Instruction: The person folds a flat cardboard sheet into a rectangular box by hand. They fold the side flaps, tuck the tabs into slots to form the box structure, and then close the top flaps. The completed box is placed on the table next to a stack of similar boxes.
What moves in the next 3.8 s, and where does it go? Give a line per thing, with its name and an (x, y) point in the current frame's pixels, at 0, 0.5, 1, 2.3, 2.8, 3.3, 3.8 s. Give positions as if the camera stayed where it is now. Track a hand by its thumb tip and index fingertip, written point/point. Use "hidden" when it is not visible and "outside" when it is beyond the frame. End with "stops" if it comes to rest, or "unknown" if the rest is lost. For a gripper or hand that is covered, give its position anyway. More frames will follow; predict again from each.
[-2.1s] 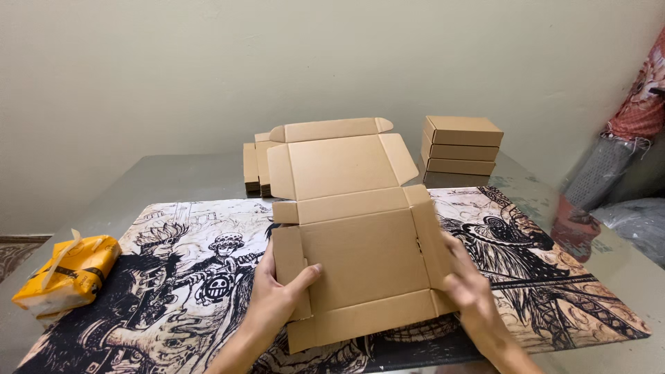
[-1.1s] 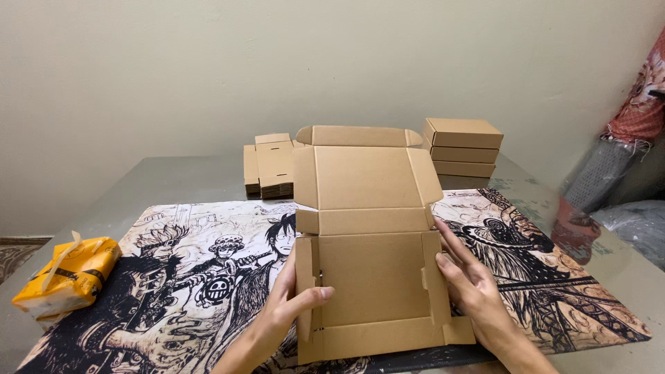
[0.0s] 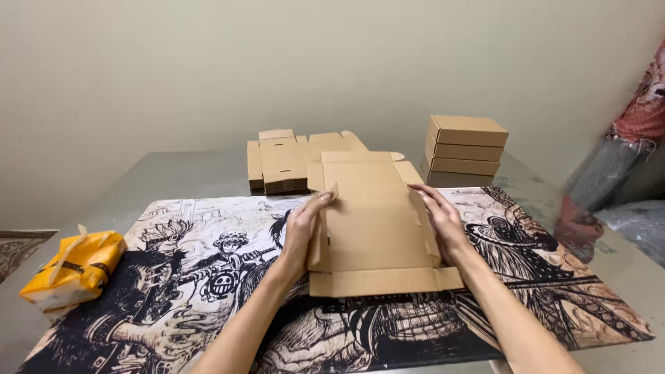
brown cardboard mailer box blank: (371, 215) (373, 221) (376, 226) (375, 229) (374, 230) (374, 233) (378, 238)
left hand: (333, 199)/(336, 193) (337, 212)/(324, 215) (340, 216)/(324, 202) (339, 220)/(324, 200) (336, 218)/(326, 200) (338, 217)/(328, 202) (337, 219)/(336, 210)
right hand: (422, 197)/(413, 185) (415, 199)/(419, 200) (414, 202)/(422, 191) (412, 208)/(419, 193) (410, 211)/(419, 195) (411, 214)/(417, 200) (415, 206)/(417, 200)

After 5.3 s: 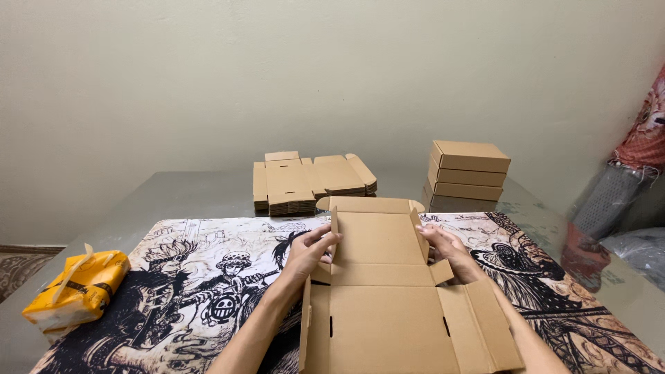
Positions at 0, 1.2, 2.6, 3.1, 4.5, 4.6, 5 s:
brown cardboard mailer box blank: (381, 283) (385, 286) (380, 291) (379, 291) (374, 296) stops
left hand: (345, 241)/(336, 232) (339, 249)/(340, 248) (335, 248)/(333, 236) (332, 241)/(332, 240) (328, 246)/(329, 220) stops
right hand: (418, 233)/(416, 239) (429, 220)/(427, 217) (424, 224)/(420, 211) (427, 227)/(419, 213) (420, 239)/(412, 218) stops

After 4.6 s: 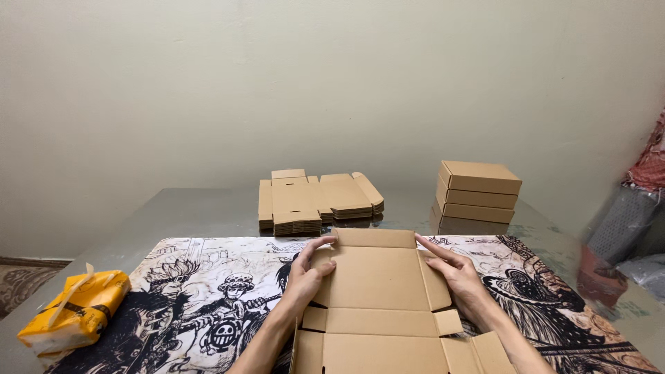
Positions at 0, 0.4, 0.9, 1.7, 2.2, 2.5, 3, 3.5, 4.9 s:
brown cardboard mailer box blank: (380, 325) (381, 328) (383, 346) (388, 350) (393, 353) (392, 356) (385, 354) (396, 355) (392, 342)
left hand: (331, 271)/(336, 244) (332, 268)/(335, 247) (324, 257)/(328, 249) (329, 256)/(336, 262) (343, 265)/(341, 263) (337, 256)/(343, 263) (332, 249)/(338, 255) (344, 267)/(342, 260) (339, 262)/(337, 254)
right hand: (429, 265)/(420, 242) (426, 267)/(421, 242) (419, 268)/(412, 252) (424, 264)/(424, 252) (420, 263)/(422, 258) (419, 263)/(422, 257) (415, 268)/(416, 262) (420, 264)/(422, 258) (426, 262)/(432, 254)

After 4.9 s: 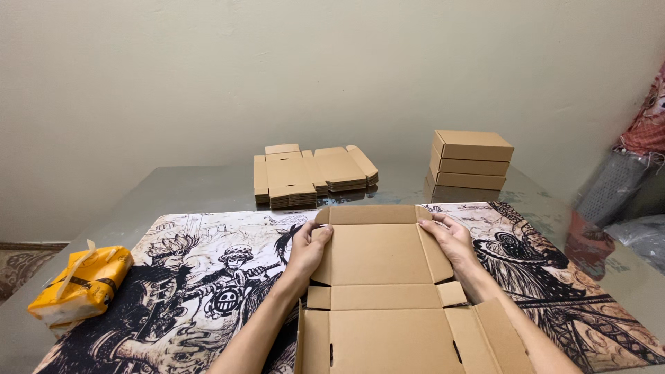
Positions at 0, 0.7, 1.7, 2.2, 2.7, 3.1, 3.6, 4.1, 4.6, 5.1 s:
left hand: (334, 230)/(332, 222) (330, 231)/(327, 226) (337, 222)/(337, 234) (333, 222)/(335, 222) (329, 216)/(339, 221) (330, 219)/(335, 219) (325, 230)/(333, 222) stops

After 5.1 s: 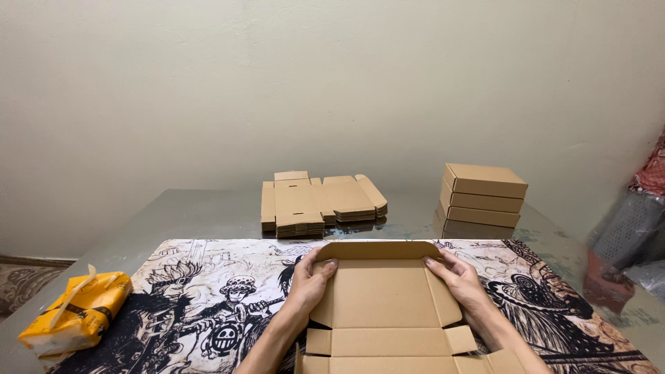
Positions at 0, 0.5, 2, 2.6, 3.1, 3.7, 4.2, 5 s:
brown cardboard mailer box blank: (390, 343) (390, 346) (394, 292) (332, 231) (340, 223) (353, 217) (362, 221) (362, 217)
left hand: (337, 266)/(330, 250) (337, 268)/(340, 258) (345, 267)/(344, 268) (299, 246)/(289, 258) (319, 251)/(310, 256) (338, 258)/(335, 250) (348, 261)/(352, 260) (353, 262)/(363, 259)
right hand: (429, 266)/(431, 255) (428, 266)/(428, 252) (444, 284)/(452, 245) (423, 277)/(420, 250) (422, 270)/(426, 240) (415, 275)/(429, 232) (411, 273)/(420, 232) (421, 272)/(426, 239)

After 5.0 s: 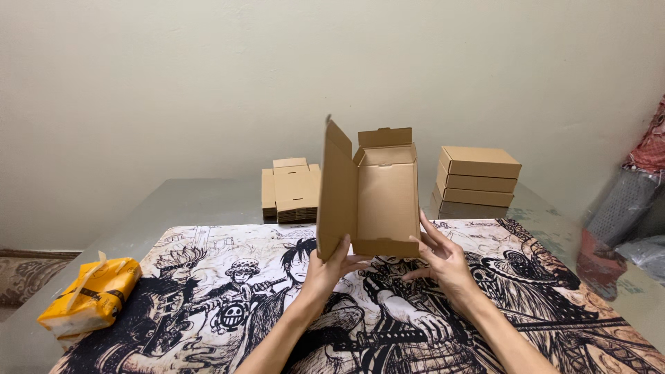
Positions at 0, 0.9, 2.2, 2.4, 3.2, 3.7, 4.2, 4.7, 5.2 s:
brown cardboard mailer box blank: (359, 199) (356, 209) (359, 197) (366, 198) (367, 211) (367, 210) (379, 221) (386, 249) (399, 240)
left hand: (350, 242)/(360, 239) (361, 262)/(370, 261) (358, 245)/(353, 242) (357, 254)/(357, 245) (352, 266)/(331, 250) (349, 259)/(325, 245) (346, 256)/(340, 253) (336, 269)/(337, 259) (322, 224)/(330, 241)
right hand: (416, 250)/(421, 218) (373, 275)/(380, 252) (380, 279)/(372, 271) (371, 290)/(374, 281) (359, 312)/(362, 299) (365, 300)/(367, 287) (431, 243)/(417, 239) (421, 272)/(411, 277) (415, 261)/(411, 276)

